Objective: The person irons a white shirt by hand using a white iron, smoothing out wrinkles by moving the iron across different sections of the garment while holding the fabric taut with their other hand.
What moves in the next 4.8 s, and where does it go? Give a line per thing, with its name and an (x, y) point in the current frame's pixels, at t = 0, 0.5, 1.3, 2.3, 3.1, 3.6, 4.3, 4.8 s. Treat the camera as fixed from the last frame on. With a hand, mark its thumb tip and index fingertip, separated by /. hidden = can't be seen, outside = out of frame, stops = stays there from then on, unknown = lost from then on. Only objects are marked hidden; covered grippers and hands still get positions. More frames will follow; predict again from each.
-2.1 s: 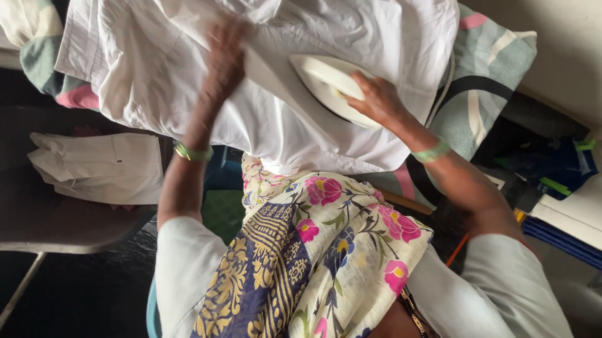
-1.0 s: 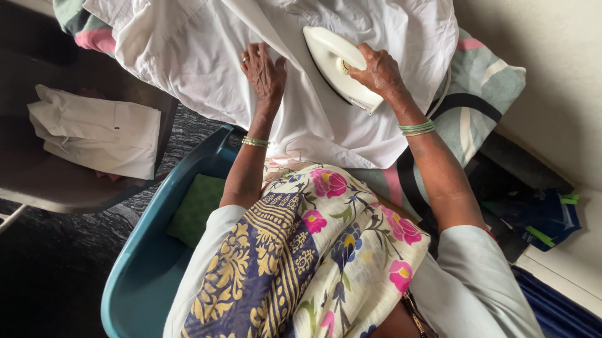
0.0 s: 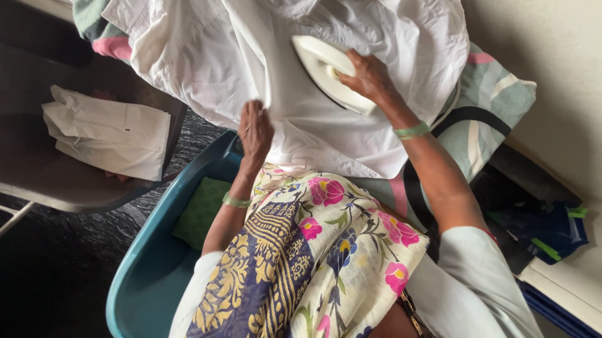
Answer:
white iron: (333, 73) (321, 68) (330, 65) (346, 95) (363, 90) (396, 87) (455, 82) (478, 104)
white shirt: (296, 70) (275, 62) (292, 67) (292, 67) (292, 67) (292, 67) (274, 63) (266, 67)
left hand: (263, 111)/(262, 107) (295, 94)/(282, 68) (297, 99)/(270, 56) (290, 102)/(282, 68) (302, 112)/(285, 73) (294, 110)/(279, 79) (260, 45)/(242, 18) (244, 5)/(236, 2)
right hand: (339, 76)/(347, 58) (328, 72)/(335, 46) (337, 70)/(345, 49) (353, 98)/(361, 78) (367, 94)/(375, 70) unknown

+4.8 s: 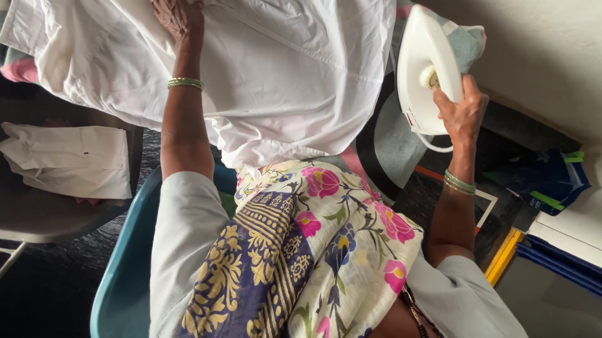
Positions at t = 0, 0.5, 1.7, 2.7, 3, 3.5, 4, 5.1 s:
white iron: (428, 73) (426, 81) (417, 61) (345, 61) (358, 73) (368, 88) (363, 94) (372, 70)
white shirt: (216, 61) hidden (220, 51) (239, 53) (235, 58) (237, 66) (237, 62) (233, 60)
right hand: (436, 88)/(446, 83) (432, 97)/(441, 92) (424, 71)/(437, 64) (354, 62)/(359, 43) (368, 75)/(370, 53) (378, 90)/(382, 71) (373, 100)/(376, 76) (377, 74)/(390, 56)

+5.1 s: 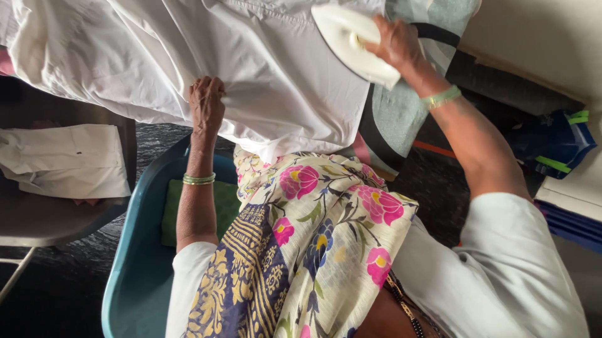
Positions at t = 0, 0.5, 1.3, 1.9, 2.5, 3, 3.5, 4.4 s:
white iron: (356, 44) (325, 55) (376, 22) (349, 47) (350, 106) (343, 54) (330, 60) (331, 86)
white shirt: (198, 56) (199, 50) (203, 39) stops
left hand: (220, 87)/(220, 90) (212, 94)/(211, 96) (299, 63)/(282, 37) (292, 63)/(277, 37) (288, 54)/(271, 27) (283, 56)/(265, 30) (273, 52)/(255, 26) (249, 53)/(239, 28)
right hand: (361, 48)/(373, 26) (333, 60)/(336, 36) (379, 25)/(392, 2) (355, 49)/(370, 25) (355, 116)/(363, 96) (351, 55)/(361, 28) (335, 64)/(348, 38) (336, 96)/(337, 72)

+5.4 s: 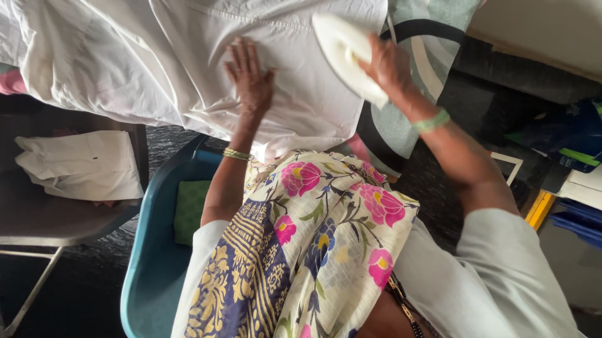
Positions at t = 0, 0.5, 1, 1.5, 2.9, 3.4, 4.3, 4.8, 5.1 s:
white iron: (351, 58) (339, 75) (288, 83) (359, 55) (401, 2) outside outside (395, 18) (400, 27)
white shirt: (199, 56) (199, 56) (199, 56) (199, 56) (199, 56) outside outside outside (171, 8)
left hand: (272, 69)/(248, 45) (266, 85)/(242, 56) (220, 85)/(210, 62) (227, 85)/(216, 61) (219, 21)/outside outside outside (102, 112)/(93, 106) (88, 116)/(75, 116)
right hand: (355, 60)/(370, 36) (350, 80)/(354, 55) (291, 89)/(290, 66) (367, 60)/(380, 30) (407, 27)/(420, 19) (418, 24)/(429, 23) (418, 25)/(427, 24) (396, 43)/(404, 41) (400, 50)/(409, 47)

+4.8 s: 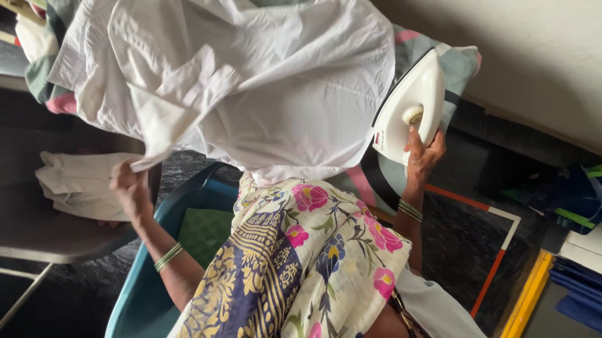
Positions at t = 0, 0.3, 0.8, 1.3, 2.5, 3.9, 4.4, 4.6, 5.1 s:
white iron: (411, 110) (416, 118) (433, 114) (428, 110) (383, 109) (373, 140) (361, 138) (357, 134) (399, 108)
white shirt: (230, 83) (221, 87) (223, 99) (229, 106) (214, 118) (233, 91) (231, 86) (224, 85) (229, 78)
left hand: (144, 166)/(138, 160) (128, 165)/(116, 164) (332, 172)/(344, 142) (308, 211)/(324, 205) (228, 136)/(234, 131) (207, 5)/outside outside outside outside
right hand: (412, 130)/(419, 129) (416, 137)/(424, 135) (430, 134)/(439, 133) (429, 127)/(438, 123) (389, 125)/(397, 118) (376, 150)/(388, 142) (366, 145)/(378, 136) (362, 142)/(376, 131) (403, 120)/(418, 110)

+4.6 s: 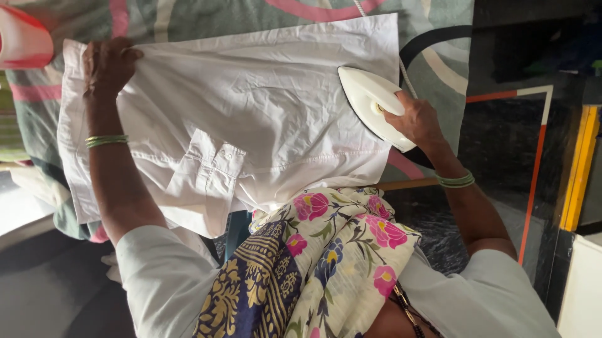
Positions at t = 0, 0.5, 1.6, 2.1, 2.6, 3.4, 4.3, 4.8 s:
white iron: (376, 107) (410, 64) (370, 83) (369, 69) (365, 35) hidden (390, 88) (392, 116)
white shirt: (233, 119) (234, 111) (222, 107) (250, 113) (279, 118) stops
left hand: (135, 54)/(130, 51) (115, 59)/(101, 51) (329, 14)/(345, 1) unknown
right hand: (385, 113)/(394, 97) (419, 73)/(431, 57) (379, 95)/(393, 77) (376, 78)/(393, 62) (372, 25)/(386, 8) unknown

